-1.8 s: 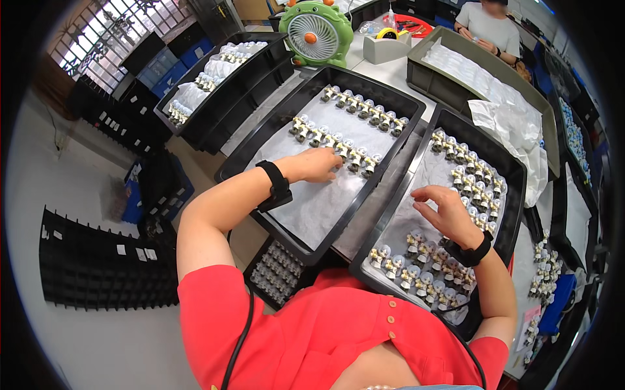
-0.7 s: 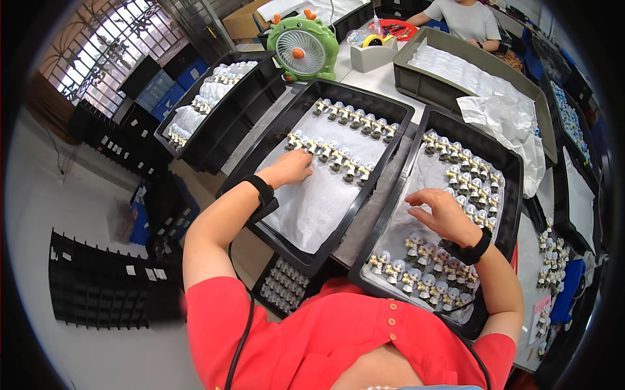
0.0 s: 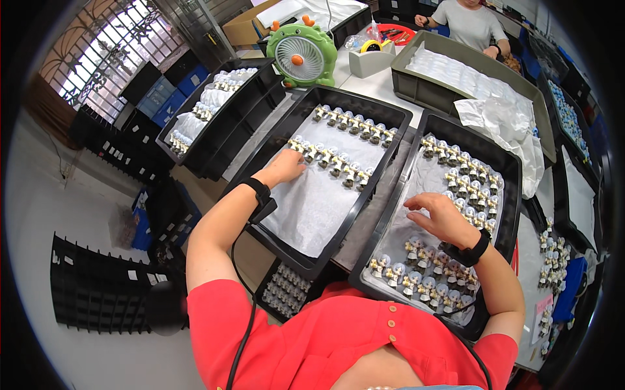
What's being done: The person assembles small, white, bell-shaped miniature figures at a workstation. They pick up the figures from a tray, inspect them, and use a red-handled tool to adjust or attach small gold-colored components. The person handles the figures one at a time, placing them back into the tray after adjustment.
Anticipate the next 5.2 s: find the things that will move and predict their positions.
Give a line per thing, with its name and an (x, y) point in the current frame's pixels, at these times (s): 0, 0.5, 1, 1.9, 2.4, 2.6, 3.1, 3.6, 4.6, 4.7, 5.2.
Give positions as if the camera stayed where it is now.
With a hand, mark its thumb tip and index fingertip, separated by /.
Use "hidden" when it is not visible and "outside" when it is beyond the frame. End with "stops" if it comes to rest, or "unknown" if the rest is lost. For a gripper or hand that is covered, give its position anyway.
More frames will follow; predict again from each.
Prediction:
white and gold miniature figure: (413, 250) (413, 250) (413, 250) (413, 250) (413, 250) (413, 250) (416, 212) (416, 185) (410, 187) stops
left hand: (303, 168)/(300, 163) (304, 166)/(303, 159) (345, 212)/(349, 199) (298, 212)/(310, 184) (304, 254)/(320, 237) (304, 263)/(312, 253) (403, 195)/(416, 161) (410, 200)/(410, 165) (399, 175)/(406, 170) stops
right hand: (413, 216)/(410, 206) (412, 213)/(410, 203) (425, 205)/(422, 197) (423, 208)/(421, 199) (424, 211)/(422, 201) (424, 231)/(424, 217) (417, 234)/(414, 195) (412, 213)/(427, 158) (405, 214)/(426, 156) stops

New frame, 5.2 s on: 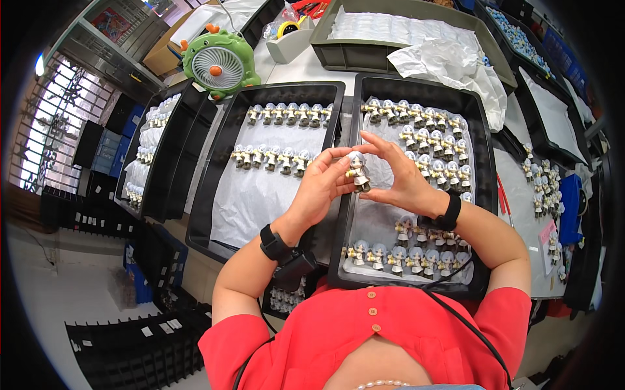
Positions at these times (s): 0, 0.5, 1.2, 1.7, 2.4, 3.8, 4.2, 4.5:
white and gold miniature figure: (357, 170) (357, 171) (361, 164) (367, 176) (365, 168) (284, 192) (302, 225) (303, 222)
left hand: (344, 157)/(352, 151) (343, 158)/(353, 155) (344, 154)/(354, 152) (359, 164)/(373, 161) (352, 159)/(377, 156) (298, 198)/(288, 182) (312, 234)/(303, 217) (316, 229)/(304, 211)
right hand: (367, 194)/(364, 131) (364, 200)/(363, 132) (366, 189)/(369, 128) (371, 192)/(364, 143) (364, 202)/(367, 132) (379, 177)/(370, 131) (382, 176)/(370, 143) (382, 175)/(370, 156)

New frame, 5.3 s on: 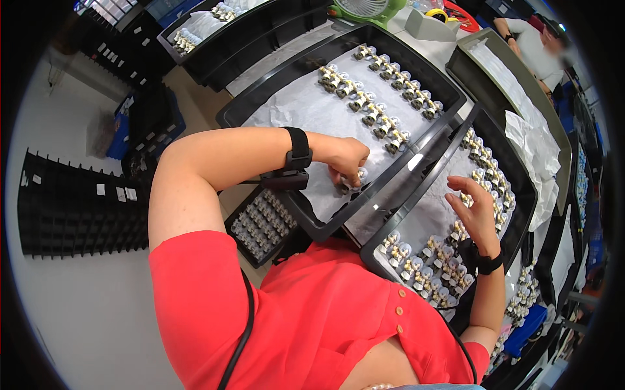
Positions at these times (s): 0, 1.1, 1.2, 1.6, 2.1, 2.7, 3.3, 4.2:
white and gold miniature figure: (467, 198) (467, 203) (466, 202) (465, 206) (438, 200) (378, 189) (331, 202) (449, 190)
left hand: (354, 187)/(354, 169) (313, 205)/(328, 213) (306, 210)/(321, 219) (314, 197)/(327, 202) (459, 208)/(471, 203) (320, 181)/(335, 182) (302, 186)/(317, 183) (448, 196)/(463, 172)
right hand: (451, 197)/(452, 180) (461, 228)/(466, 205) (461, 227)/(466, 204) (460, 225)/(464, 207) (458, 209)/(465, 185) (370, 213)/(375, 176) (337, 210)/(329, 193) (453, 202)/(463, 180)

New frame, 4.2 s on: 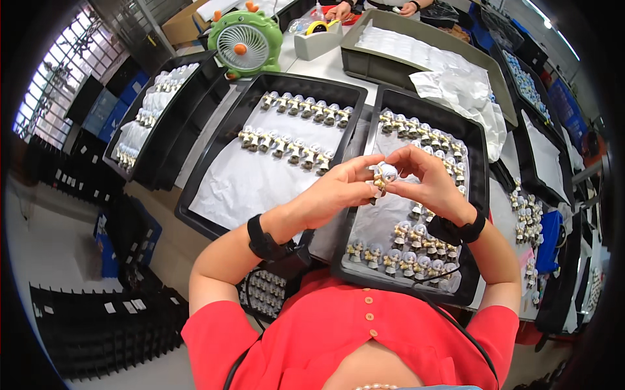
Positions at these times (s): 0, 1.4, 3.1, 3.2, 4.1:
white and gold miniature figure: (383, 179) (385, 175) (281, 210) (280, 210) (287, 207)
left hand: (377, 187)/(385, 157) (377, 174)/(382, 162) (285, 211)/(281, 200) (285, 211)/(280, 200) (288, 210)/(289, 197)
right hand: (388, 188)/(388, 164) (382, 201)/(395, 155) (394, 187)/(395, 154) (394, 186)/(395, 155) (399, 181)/(396, 163)

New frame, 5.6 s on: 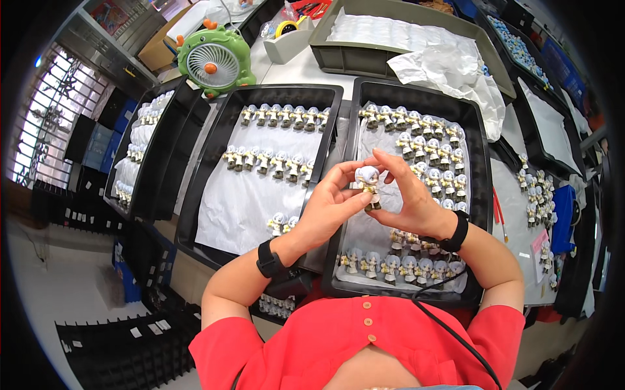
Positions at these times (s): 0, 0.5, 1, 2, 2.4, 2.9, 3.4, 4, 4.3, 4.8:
white and gold miniature figure: (369, 185) (370, 184) (369, 185) (365, 184) (361, 180) (355, 178) (349, 185) stops
left hand: (368, 194)/(364, 162) (357, 184)/(366, 162) (354, 178)/(367, 166) (359, 180)/(376, 163) (354, 177)/(369, 159) (355, 187)/(356, 158) (361, 187)/(350, 170) stops
right hand: (377, 210)/(374, 151) (375, 208)/(379, 143) (374, 209)/(380, 149) (368, 215)/(377, 145) (371, 209)/(377, 149) (374, 191)/(370, 181) (370, 191)/(367, 186) (371, 191)/(366, 188) (371, 193)/(366, 187) (383, 193)/(376, 184)

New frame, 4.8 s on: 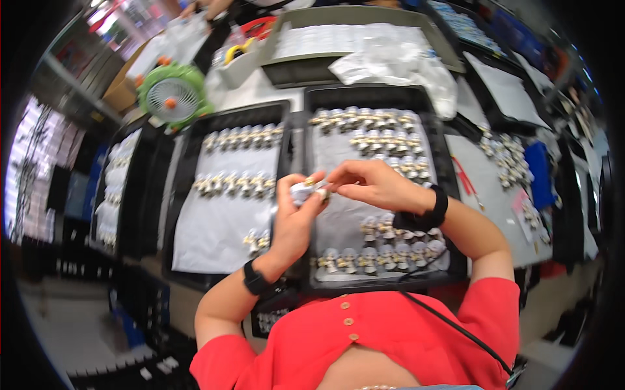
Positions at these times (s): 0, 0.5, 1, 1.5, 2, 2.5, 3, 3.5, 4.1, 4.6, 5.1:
white and gold miniature figure: (309, 191) (317, 198) (321, 193) (297, 181) (294, 181) (297, 184) (298, 185) hidden hidden (297, 185) hidden
slim dark-handled craft tool: hidden hidden (473, 152) (344, 163) (334, 193) stops
left hand: (317, 192)/(307, 179) (323, 198)/(320, 182) (324, 198)/(324, 174) (288, 175)/(299, 162) (295, 180)/(296, 167) (305, 187)/(300, 171) (307, 189)/(301, 171) unknown
right hand: (342, 190)/(334, 184) (469, 172)/(473, 169) (469, 162)/(469, 160) (347, 175)/(330, 156) (343, 204)/(320, 177) stops

